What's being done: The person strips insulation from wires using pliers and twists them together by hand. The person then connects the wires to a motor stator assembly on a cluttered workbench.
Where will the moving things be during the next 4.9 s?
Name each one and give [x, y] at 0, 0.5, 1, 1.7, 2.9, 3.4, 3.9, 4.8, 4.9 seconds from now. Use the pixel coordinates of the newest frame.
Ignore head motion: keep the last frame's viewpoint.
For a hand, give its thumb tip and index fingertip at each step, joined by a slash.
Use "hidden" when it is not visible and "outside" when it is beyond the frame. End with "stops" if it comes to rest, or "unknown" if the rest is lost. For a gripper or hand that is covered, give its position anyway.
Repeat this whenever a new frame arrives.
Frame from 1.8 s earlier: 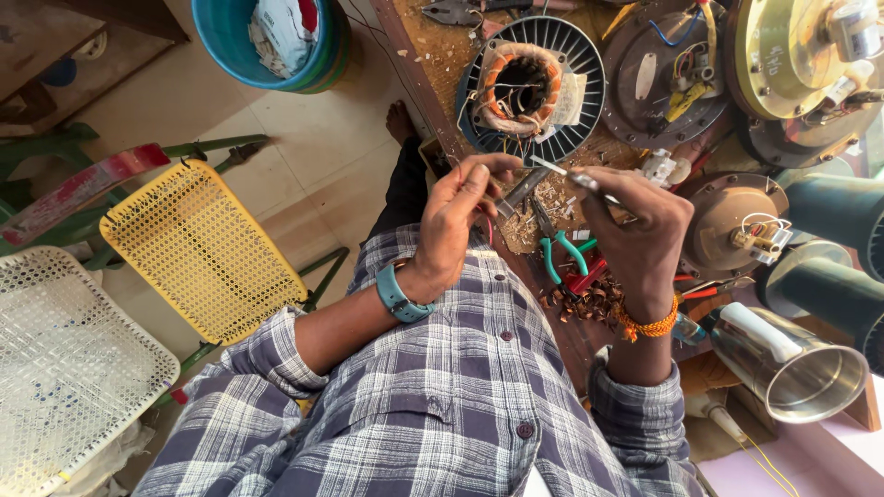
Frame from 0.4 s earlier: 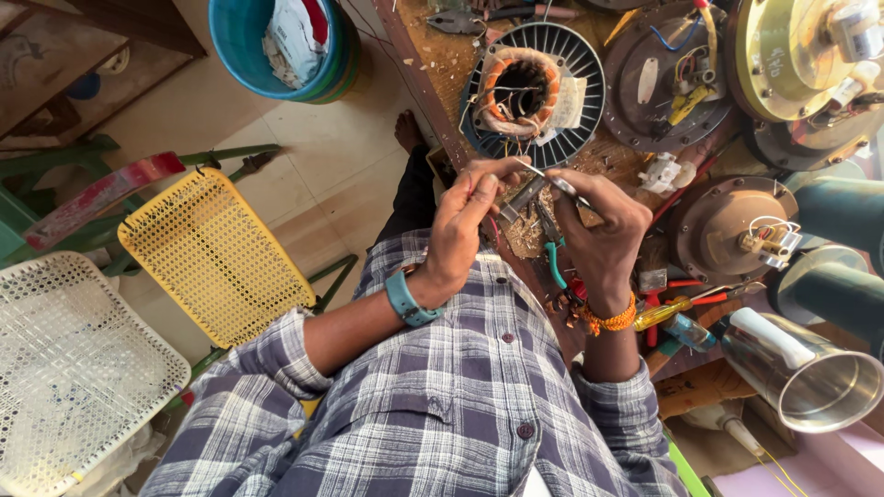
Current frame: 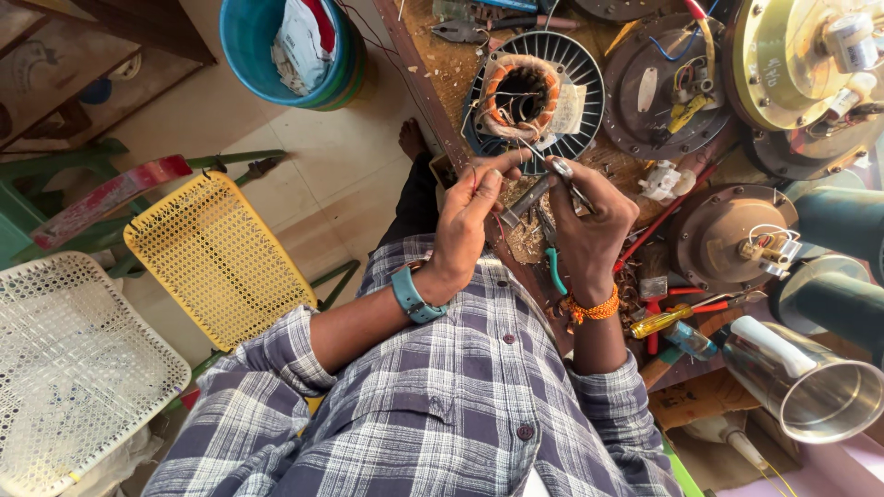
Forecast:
metal scissors: [557, 167] [558, 170] [556, 171] [562, 171] [541, 165] [549, 170] [538, 167] [544, 166] [551, 166]
thin red wire: [477, 173] [475, 174] [474, 173] [483, 210] [485, 208] [479, 208] [468, 174] [481, 202] [480, 201]
left hand: [493, 169]/[521, 154] [495, 169]/[522, 151] [495, 169]/[525, 155] [482, 168]/[510, 153] [481, 164]/[510, 146] [471, 163]/[502, 150] [482, 165]/[511, 153] [476, 157]/[508, 146] [475, 159]/[505, 145]
right hand: [550, 177]/[552, 157] [547, 176]/[551, 159] [545, 173]/[548, 156] [554, 175]/[557, 157] [536, 171]/[538, 152] [537, 169]/[538, 152] [532, 171]/[533, 152] [540, 170]/[540, 153] [542, 167]/[543, 150]

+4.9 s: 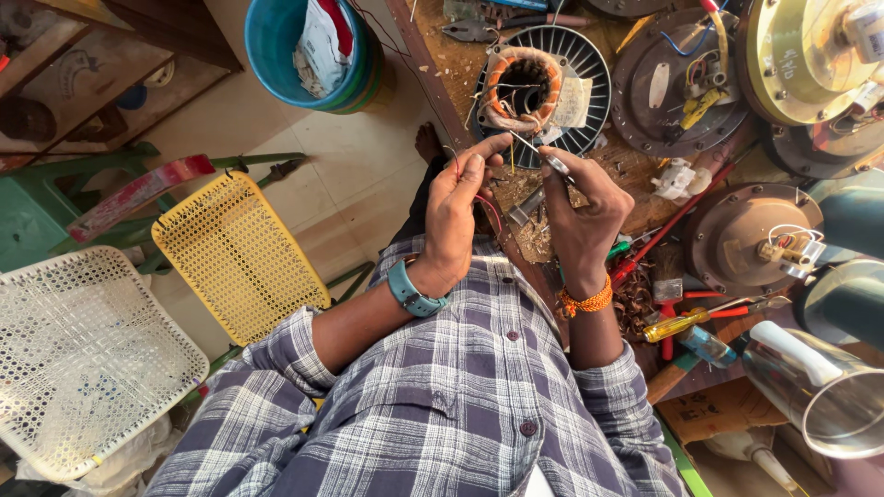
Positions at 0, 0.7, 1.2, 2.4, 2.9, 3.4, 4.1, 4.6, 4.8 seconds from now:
metal scissors: [554, 163] [551, 169] [540, 160] [549, 169] [541, 160] [639, 196] [573, 180] stops
thin red wire: [483, 199] [483, 202] [485, 199] [486, 202] [487, 198] [454, 164] [528, 142] [499, 151] [487, 155]
left hand: [478, 157]/[509, 142] [476, 157]/[507, 153] [479, 156]/[510, 147] [475, 160]/[506, 152] [485, 156]/[512, 143] [480, 175]/[472, 164] [509, 165]/[527, 145] [492, 164]/[507, 157] [482, 150]/[496, 139]
right hand: [545, 164]/[545, 147] [547, 169]/[545, 150] [536, 167]/[535, 145] [542, 167]/[543, 147] [536, 163]/[535, 143] [640, 197]/[641, 184] [587, 240]/[599, 218] [504, 239]/[536, 225] [468, 211]/[511, 207]

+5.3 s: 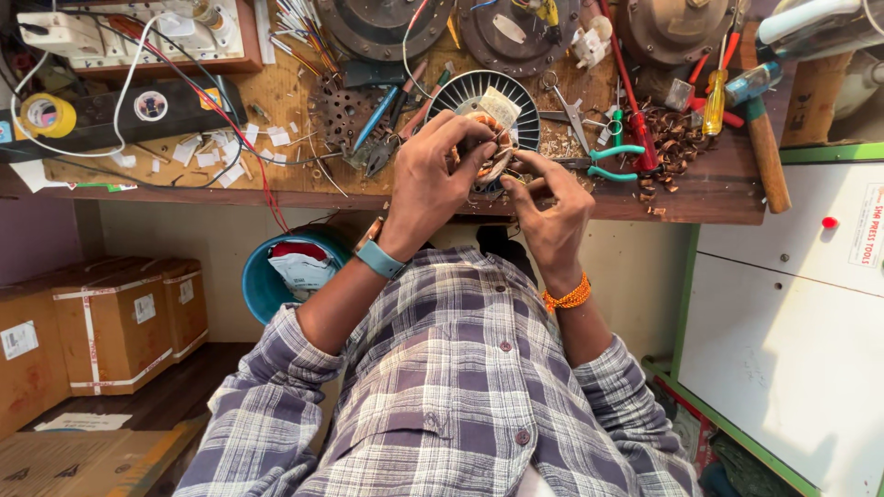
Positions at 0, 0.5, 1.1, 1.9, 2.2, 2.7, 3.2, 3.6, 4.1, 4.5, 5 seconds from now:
thin red wire: [500, 168] [505, 164] [515, 166] [526, 175] [529, 179] [528, 173] [532, 187] [533, 178] [532, 171] [527, 172] [524, 161]
left hand: [491, 147]/[486, 137] [502, 156]/[499, 143] [513, 162]/[510, 148] [516, 183]/[521, 173] [520, 178]/[518, 175] [508, 178]/[511, 170] [531, 180]/[521, 166] [523, 170]/[516, 160] [520, 170]/[513, 163] [513, 170]/[509, 163] [512, 169]/[506, 163]
right hand: [504, 178]/[520, 150] [504, 175]/[518, 159] [517, 174]/[516, 175] [533, 176]/[522, 186] [537, 179]/[526, 191] [534, 177]/[520, 188] [547, 176]/[529, 182] [549, 181]/[549, 165] [542, 167]/[542, 169] [536, 173]/[553, 156] [517, 173]/[532, 167]

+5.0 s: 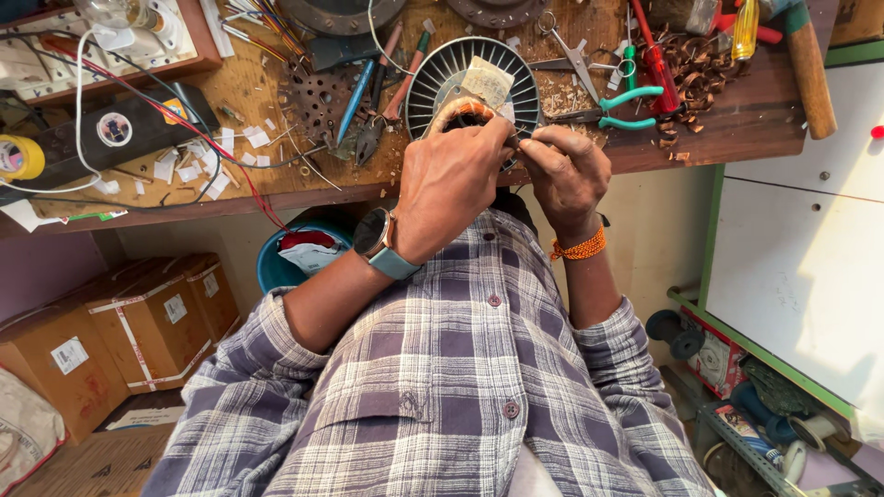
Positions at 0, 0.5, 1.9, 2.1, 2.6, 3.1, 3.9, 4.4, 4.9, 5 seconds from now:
left hand: [503, 149]/[495, 144] [502, 162]/[510, 90] [508, 160]/[519, 119] [514, 157]/[512, 131] [512, 160]/[505, 149] stops
right hand: [514, 151]/[527, 143] [508, 160]/[522, 152] [521, 156]/[514, 160] [524, 154]/[512, 160] [525, 156]/[510, 161] [512, 154]/[522, 140] [507, 152]/[527, 137] [515, 156]/[512, 151] [526, 146]/[531, 127] [519, 157]/[536, 133]

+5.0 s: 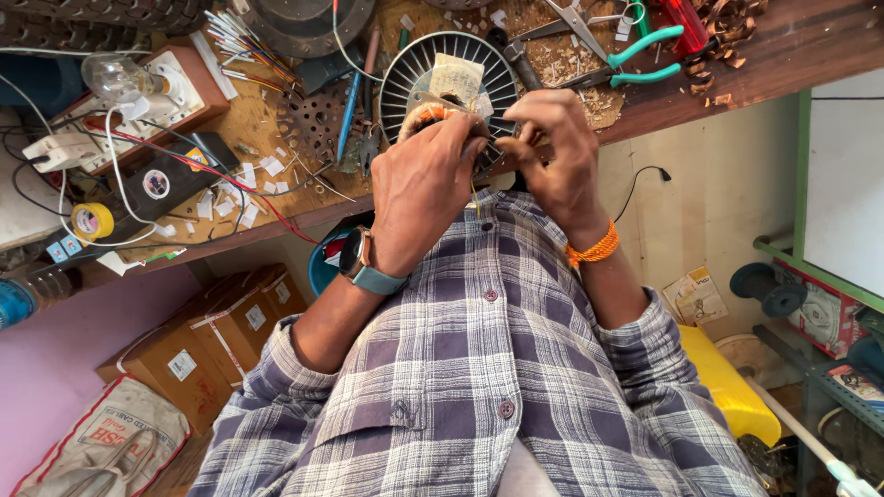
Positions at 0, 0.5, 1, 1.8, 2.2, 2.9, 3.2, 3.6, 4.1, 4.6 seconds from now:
right hand: [496, 140]/[510, 112] [487, 148]/[499, 132] [498, 140]/[495, 147] [494, 139]/[501, 130] [508, 124]/[504, 115] [500, 131]/[493, 139] [489, 139]/[498, 114] [490, 134]/[501, 128] [482, 144]/[495, 125] [492, 131]/[478, 142]

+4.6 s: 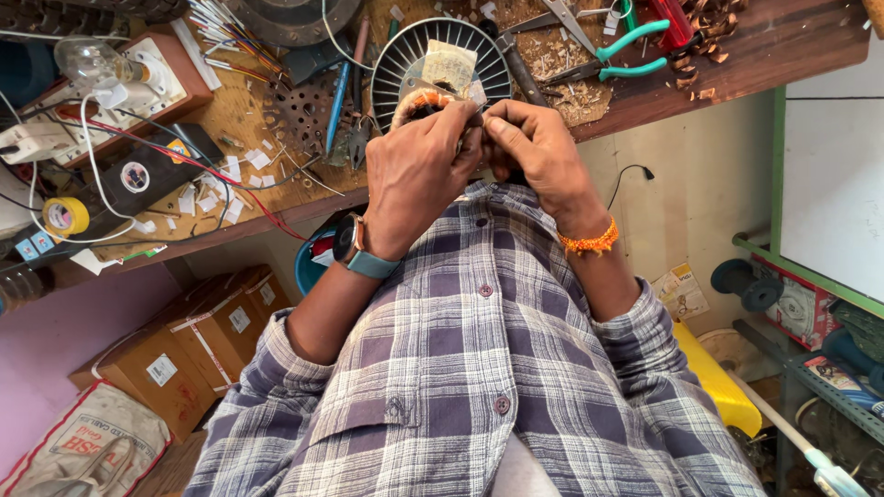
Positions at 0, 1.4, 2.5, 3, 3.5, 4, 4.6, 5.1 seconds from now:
right hand: [491, 120]/[476, 131] [481, 124]/[488, 116] [487, 107]/[475, 128] [479, 123]/[486, 110] [498, 102]/[477, 113] [480, 121]/[482, 105] [501, 99]/[488, 120] [479, 124]/[486, 114]

